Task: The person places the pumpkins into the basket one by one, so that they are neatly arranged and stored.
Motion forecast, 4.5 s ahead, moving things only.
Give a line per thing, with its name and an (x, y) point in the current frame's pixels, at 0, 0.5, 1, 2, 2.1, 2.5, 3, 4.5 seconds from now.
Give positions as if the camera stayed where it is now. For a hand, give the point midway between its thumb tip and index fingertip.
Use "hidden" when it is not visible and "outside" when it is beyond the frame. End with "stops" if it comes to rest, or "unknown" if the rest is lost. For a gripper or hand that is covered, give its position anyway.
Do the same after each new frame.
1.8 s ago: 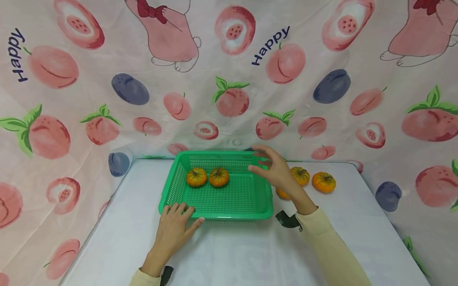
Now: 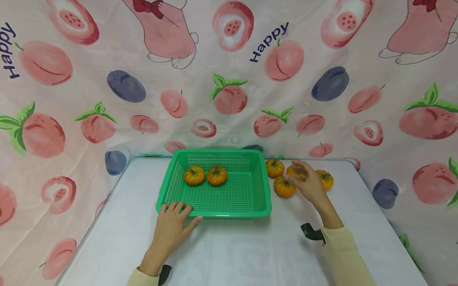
small orange pumpkin: (285, 187) (285, 187) (285, 187) (285, 186) (285, 186) (285, 186) (286, 186) (281, 167)
right hand: (290, 168) (292, 172) (290, 176) (289, 181) (288, 181) (287, 184) (289, 183) (285, 166)

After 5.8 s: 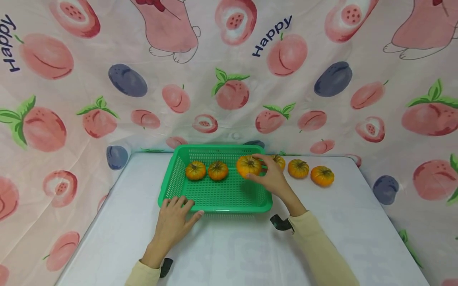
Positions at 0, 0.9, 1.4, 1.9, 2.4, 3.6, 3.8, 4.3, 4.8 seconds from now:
small orange pumpkin: (249, 167) (240, 158) (239, 162) (238, 166) (239, 170) stops
right hand: (249, 165) (240, 155) (239, 158) (238, 161) (239, 165) (236, 157) (237, 155) (240, 154) (248, 154)

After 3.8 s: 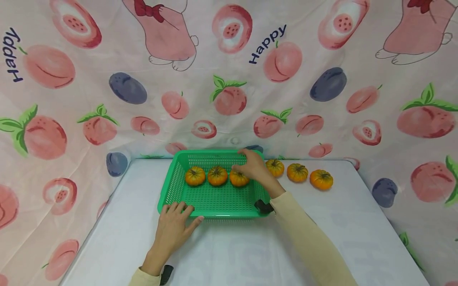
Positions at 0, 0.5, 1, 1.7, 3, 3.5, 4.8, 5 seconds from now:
right hand: (235, 160) (238, 158) (247, 158) (264, 162) (293, 168) (307, 169) (329, 175) (329, 176)

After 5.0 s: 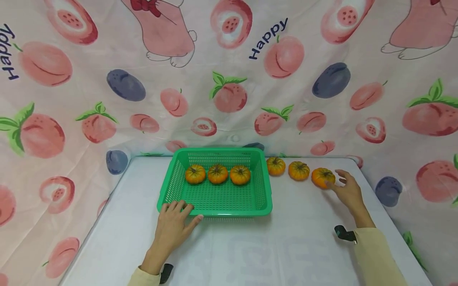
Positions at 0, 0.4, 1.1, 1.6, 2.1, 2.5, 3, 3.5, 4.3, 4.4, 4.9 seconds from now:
small orange pumpkin: (323, 178) (323, 178) (323, 177) (323, 178) (326, 171) (323, 167) (317, 163) (308, 164) (282, 165) (280, 165) (266, 167)
right hand: (332, 175) (329, 176) (326, 175) (325, 175) (327, 169) (324, 164) (318, 161) (309, 161) (284, 163) (281, 163) (268, 166)

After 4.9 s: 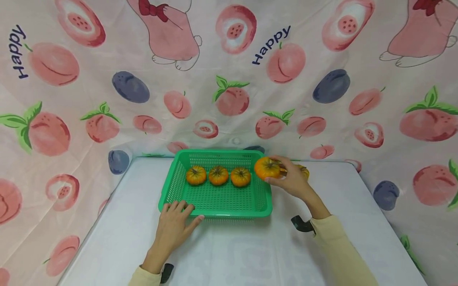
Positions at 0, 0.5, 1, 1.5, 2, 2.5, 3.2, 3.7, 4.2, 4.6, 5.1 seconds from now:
small orange pumpkin: (267, 168) (256, 169) (244, 170) (233, 170) (223, 171) (214, 176) (205, 187) (201, 194) (198, 196) (196, 197) (191, 197)
right hand: (268, 168) (257, 169) (245, 170) (234, 168) (223, 170) (215, 175) (205, 187) (201, 192) (198, 195) stops

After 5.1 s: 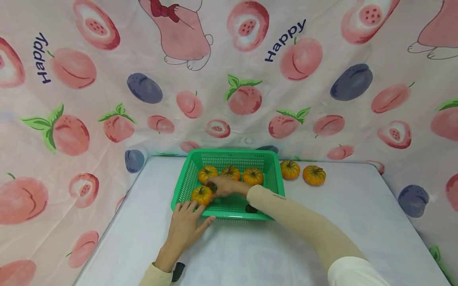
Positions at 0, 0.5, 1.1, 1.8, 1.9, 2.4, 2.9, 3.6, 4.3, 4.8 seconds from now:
right hand: (208, 192) (209, 187) (210, 183) (214, 178) (216, 178) (222, 180) (232, 177) (252, 173) (276, 170) (287, 170)

